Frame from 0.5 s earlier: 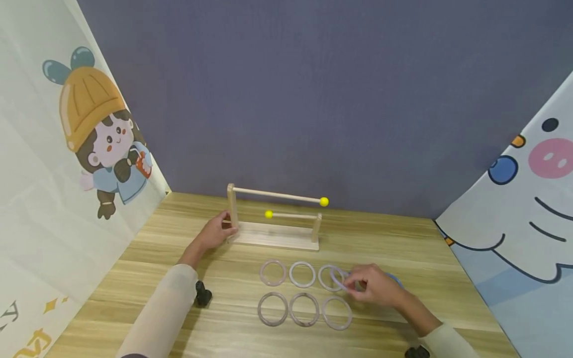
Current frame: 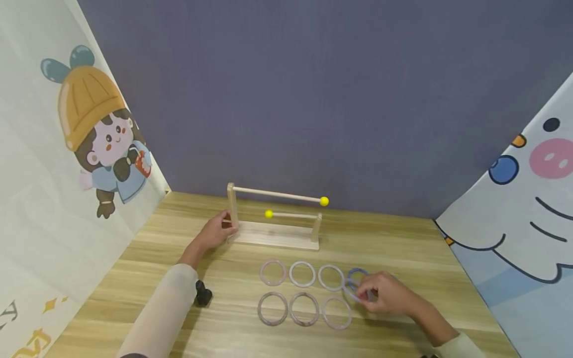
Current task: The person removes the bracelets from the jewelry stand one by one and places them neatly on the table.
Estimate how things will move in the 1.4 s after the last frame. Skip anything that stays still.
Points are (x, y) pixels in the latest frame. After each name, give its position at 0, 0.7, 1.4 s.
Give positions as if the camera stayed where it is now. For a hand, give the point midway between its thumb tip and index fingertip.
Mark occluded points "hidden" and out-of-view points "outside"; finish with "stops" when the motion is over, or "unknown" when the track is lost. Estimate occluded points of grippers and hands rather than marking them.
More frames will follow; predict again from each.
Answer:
light purple bracelet: (356, 292) (368, 309) (371, 314)
right hand: (363, 305) (377, 321) (377, 335)

